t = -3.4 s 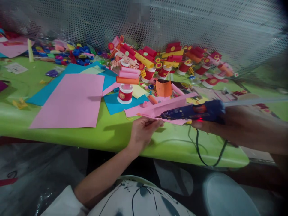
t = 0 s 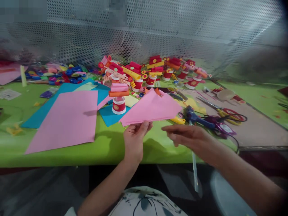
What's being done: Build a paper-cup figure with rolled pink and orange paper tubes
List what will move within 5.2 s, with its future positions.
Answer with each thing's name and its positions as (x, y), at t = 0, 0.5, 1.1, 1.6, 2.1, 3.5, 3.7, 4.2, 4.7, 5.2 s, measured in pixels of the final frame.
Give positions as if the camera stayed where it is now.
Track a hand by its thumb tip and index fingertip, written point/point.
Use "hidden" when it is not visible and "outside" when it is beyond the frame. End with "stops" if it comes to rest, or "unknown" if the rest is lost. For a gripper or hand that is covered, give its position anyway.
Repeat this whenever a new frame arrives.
folded pink paper: (152, 109) (156, 111) (157, 114) (155, 113) (157, 118) (155, 116) (156, 115) (155, 115) stops
left hand: (148, 121)/(146, 121) (149, 124)/(148, 125) (150, 126)/(149, 124) (150, 126)/(149, 125) (151, 126)/(149, 124) (149, 125)/(149, 124) (148, 125)/(148, 124) (144, 125)/(145, 125) stops
right hand: (171, 135)/(166, 128) (154, 128)/(154, 124) (153, 129)/(155, 127) (152, 127)/(154, 126) (152, 127)/(154, 126) (151, 125)/(153, 127) stops

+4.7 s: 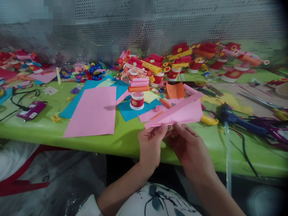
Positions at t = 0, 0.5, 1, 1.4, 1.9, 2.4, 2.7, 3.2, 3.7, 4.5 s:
left hand: (169, 123)/(168, 122) (166, 123)/(167, 121) (161, 122)/(166, 122) (159, 123)/(164, 124) (160, 123)/(165, 122) (169, 124)/(170, 122) (168, 124)/(169, 122) (172, 124)/(171, 120) stops
right hand: (175, 124)/(177, 128) (176, 123)/(178, 127) (177, 122)/(180, 127) (177, 121)/(180, 127) (177, 121)/(181, 127) (177, 123)/(179, 127) (176, 124)/(179, 126) (177, 124)/(179, 127) (182, 124)/(181, 126) (188, 123)/(187, 125)

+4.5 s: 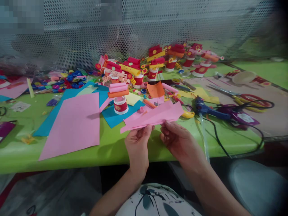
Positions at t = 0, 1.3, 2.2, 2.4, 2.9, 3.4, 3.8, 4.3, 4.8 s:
folded pink paper: (155, 116) (153, 116) (154, 116) (153, 116) (156, 115) (156, 113) (156, 114) (155, 114) (155, 123)
left hand: (151, 124)/(147, 120) (148, 125)/(146, 121) (148, 125)/(146, 122) (148, 125)/(146, 121) (147, 124)/(149, 124) (138, 124)/(143, 128) (136, 126)/(144, 128) (154, 127)/(151, 123) (153, 128)/(149, 121)
right hand: (166, 122)/(166, 123) (165, 122)/(169, 123) (166, 121)/(167, 121) (168, 120)/(167, 121) (156, 126)/(158, 128) (158, 124)/(160, 125) (160, 124)/(162, 126) (159, 126)/(159, 127) (157, 127)/(159, 128)

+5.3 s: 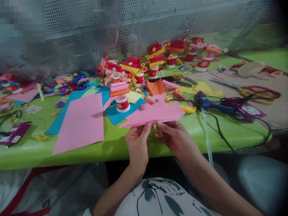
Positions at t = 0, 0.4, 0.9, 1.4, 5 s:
folded pink paper: (155, 114) (155, 112) (154, 113) (158, 112) (170, 92)
left hand: (151, 123)/(149, 119) (151, 122)/(148, 119) (151, 122)/(151, 124) (153, 122)/(151, 122) (161, 96)/(155, 98)

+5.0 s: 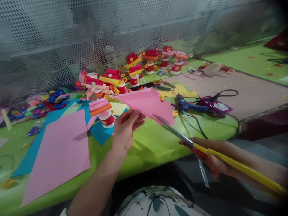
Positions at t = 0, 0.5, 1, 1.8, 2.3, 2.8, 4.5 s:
folded pink paper: (149, 104) (148, 107) (149, 105) (154, 106) (156, 109) (158, 112) (161, 111)
yellow-handled scissors: hidden hidden hidden (180, 141) (175, 140) (170, 141) hidden
left hand: (141, 110)/(137, 111) (141, 110)/(137, 111) (141, 110)/(139, 112) (143, 112)/(142, 114) (146, 113)/(146, 116) (150, 116)/(149, 120) (156, 122)/(156, 125)

